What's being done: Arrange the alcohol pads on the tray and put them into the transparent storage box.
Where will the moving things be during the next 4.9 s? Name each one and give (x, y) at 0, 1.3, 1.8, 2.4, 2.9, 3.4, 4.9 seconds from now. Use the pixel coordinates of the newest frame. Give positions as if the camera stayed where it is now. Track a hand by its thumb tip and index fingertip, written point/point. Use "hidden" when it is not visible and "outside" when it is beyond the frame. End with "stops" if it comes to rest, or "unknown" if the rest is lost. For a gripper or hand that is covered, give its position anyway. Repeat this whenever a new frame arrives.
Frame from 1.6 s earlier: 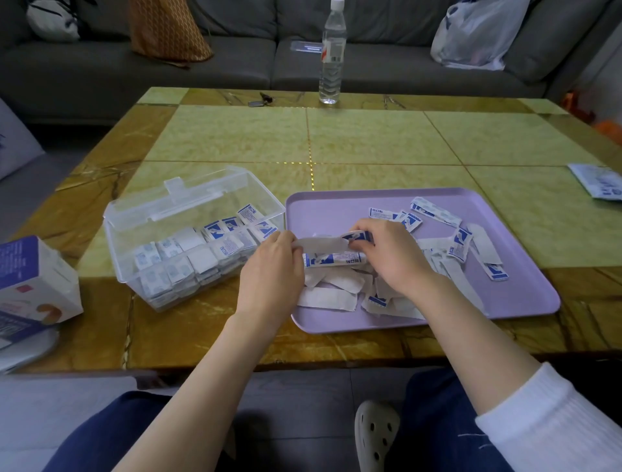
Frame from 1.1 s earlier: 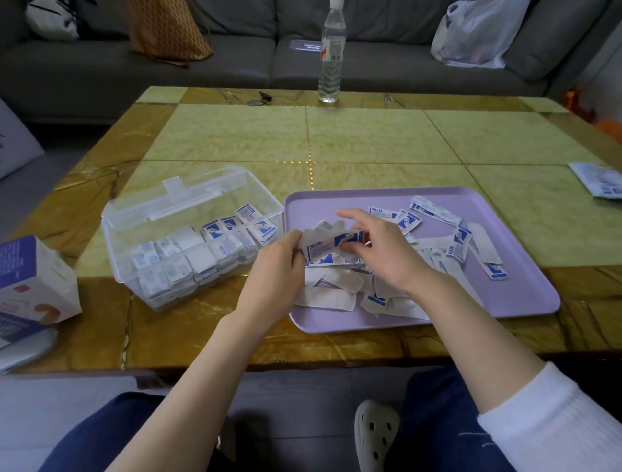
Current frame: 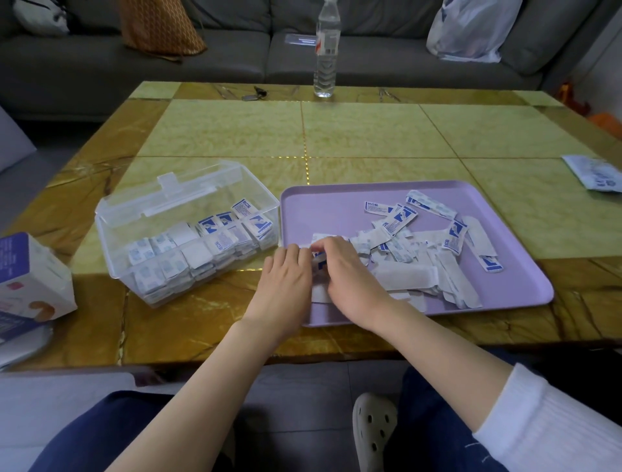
first stack of blue-and-white alcohol pads: (319, 257) (275, 250) (230, 231) (211, 206) (216, 223) (208, 233) hidden
left hand: (295, 281)/(306, 258) (255, 239)/(251, 248) (210, 231)/(216, 228) (114, 241)/(111, 212) (120, 239)/(115, 214) (120, 240)/(115, 212) (126, 241)/(114, 214)
right hand: (331, 271)/(312, 246) (293, 258)/(282, 245) (236, 233)/(239, 227) (218, 208)/(221, 215) (208, 231)/(226, 219) (210, 228)/(219, 228) (156, 240)/(185, 233)

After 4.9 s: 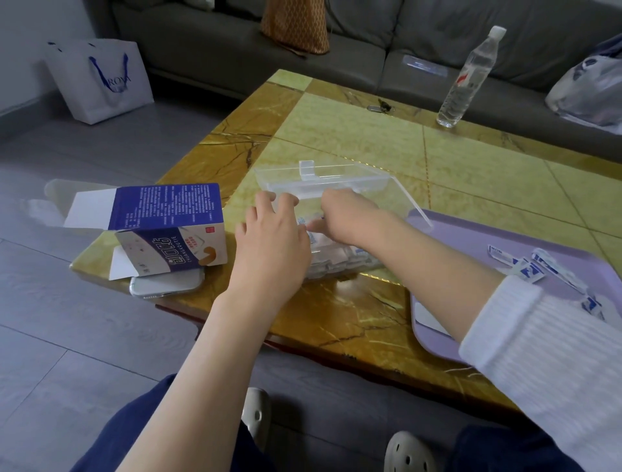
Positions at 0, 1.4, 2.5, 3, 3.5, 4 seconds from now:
left hand: (301, 218)/(293, 190) (302, 219)/(299, 193) (419, 244)/(430, 231) (480, 292)/(484, 263) (488, 291)/(482, 266) (487, 289)/(484, 285)
right hand: (305, 222)/(331, 224) (368, 219)/(368, 229) (475, 233)/(467, 229) (478, 271)/(480, 257) (532, 270)/(541, 269) (475, 291)/(482, 263)

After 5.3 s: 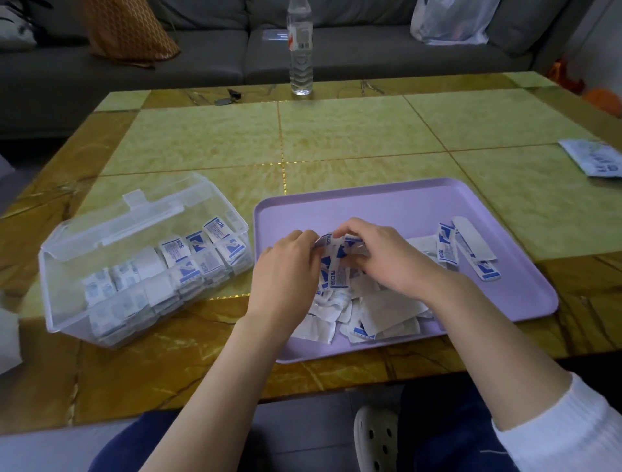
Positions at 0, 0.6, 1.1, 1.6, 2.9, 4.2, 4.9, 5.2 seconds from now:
second stack of blue-and-white alcohol pads: (332, 259) (330, 220) (332, 226) (321, 255) (325, 246) (276, 265) (140, 270) (74, 252)
left hand: (316, 238)/(314, 250) (308, 223)/(319, 222) (329, 243)/(317, 250) (308, 255)/(305, 245) (312, 259)/(305, 253) (251, 271)/(264, 266) (124, 254)/(110, 252) (13, 264)/(12, 247)
right hand: (344, 253)/(330, 237) (344, 207)/(343, 211) (325, 234)/(332, 228) (332, 257)/(309, 226) (336, 245)/(328, 234) (295, 269)/(277, 262) (168, 259)/(170, 258) (83, 242)/(94, 246)

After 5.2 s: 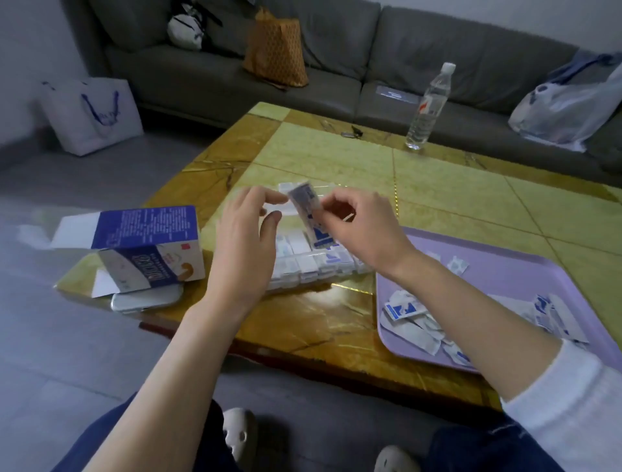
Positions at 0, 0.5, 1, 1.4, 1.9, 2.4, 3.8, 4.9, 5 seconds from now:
second stack of blue-and-white alcohol pads: (310, 214) (269, 239) (267, 244) (266, 248) (265, 253) stops
stack of white-backed alcohol pads: hidden hidden hidden hidden hidden (431, 280) (443, 284) (430, 286) (431, 287)
left hand: (277, 208)/(287, 198) (257, 235)/(254, 211) (257, 233)/(253, 210) (258, 232)/(264, 208) (392, 286)/(404, 268) (416, 274)/(405, 264) (409, 279)/(415, 267) (395, 279)/(404, 276) (397, 282)/(408, 275)
right hand: (312, 210)/(314, 215) (269, 246)/(277, 245) (263, 231)/(271, 242) (287, 218)/(283, 217) (423, 257)/(426, 251) (439, 279)/(421, 269) (447, 295)/(427, 274) (429, 287)/(412, 277) (428, 288)/(412, 277)

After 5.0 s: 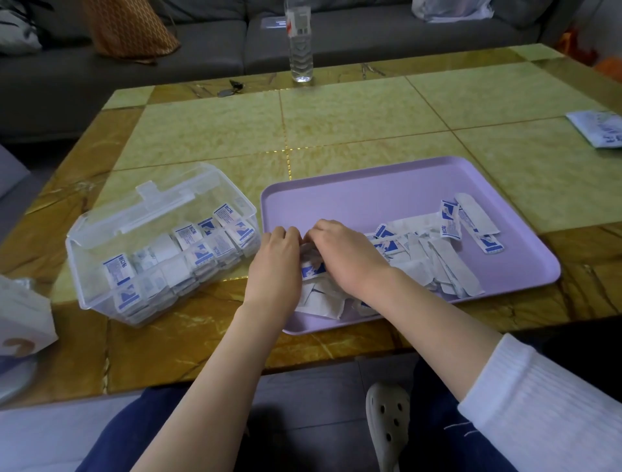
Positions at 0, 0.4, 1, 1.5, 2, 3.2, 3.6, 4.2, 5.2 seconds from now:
stack of white-backed alcohol pads: (307, 249) (301, 239) (218, 240) (150, 202) (146, 250) hidden (149, 272) stops
third stack of blue-and-white alcohol pads: hidden hidden hidden hidden hidden hidden hidden (318, 260) (302, 238)
left hand: (286, 251)/(296, 238) (286, 243)/(290, 241) (217, 237)/(216, 238) (58, 260)/(38, 237) (69, 277)/(63, 253) (61, 257)/(64, 226) (263, 276)/(274, 258) (316, 260)/(301, 244) (298, 244)/(291, 223)
right hand: (321, 244)/(305, 237) (314, 226)/(300, 223) (232, 235)/(234, 230) (166, 196)/(170, 201) (158, 246)/(171, 243) (145, 190)/(152, 172) (299, 266)/(305, 227) (314, 279)/(319, 271) (307, 241)/(299, 235)

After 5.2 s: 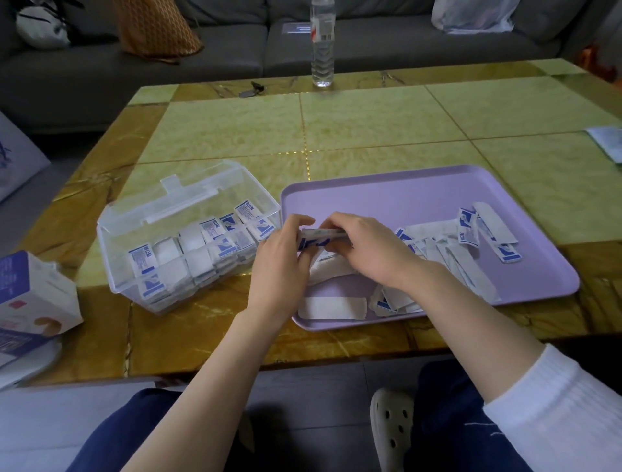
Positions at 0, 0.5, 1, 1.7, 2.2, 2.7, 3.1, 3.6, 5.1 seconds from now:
third stack of blue-and-white alcohol pads: (322, 237) (328, 259) (332, 241) (323, 247) (320, 251) (317, 252) (290, 244) (240, 253) (189, 239)
left hand: (318, 243)/(312, 222) (308, 232)/(304, 211) (327, 242)/(327, 207) (301, 266)/(303, 255) (295, 258)/(302, 245) (299, 258)/(301, 244) (270, 252)/(277, 247) (236, 253)/(227, 262) (105, 262)/(92, 239)
right hand: (327, 240)/(319, 234) (336, 252)/(323, 250) (328, 241)/(328, 236) (346, 250)/(323, 240) (340, 247)/(317, 240) (335, 246)/(311, 242) (296, 238)/(293, 234) (251, 249)/(246, 250) (189, 238)/(202, 240)

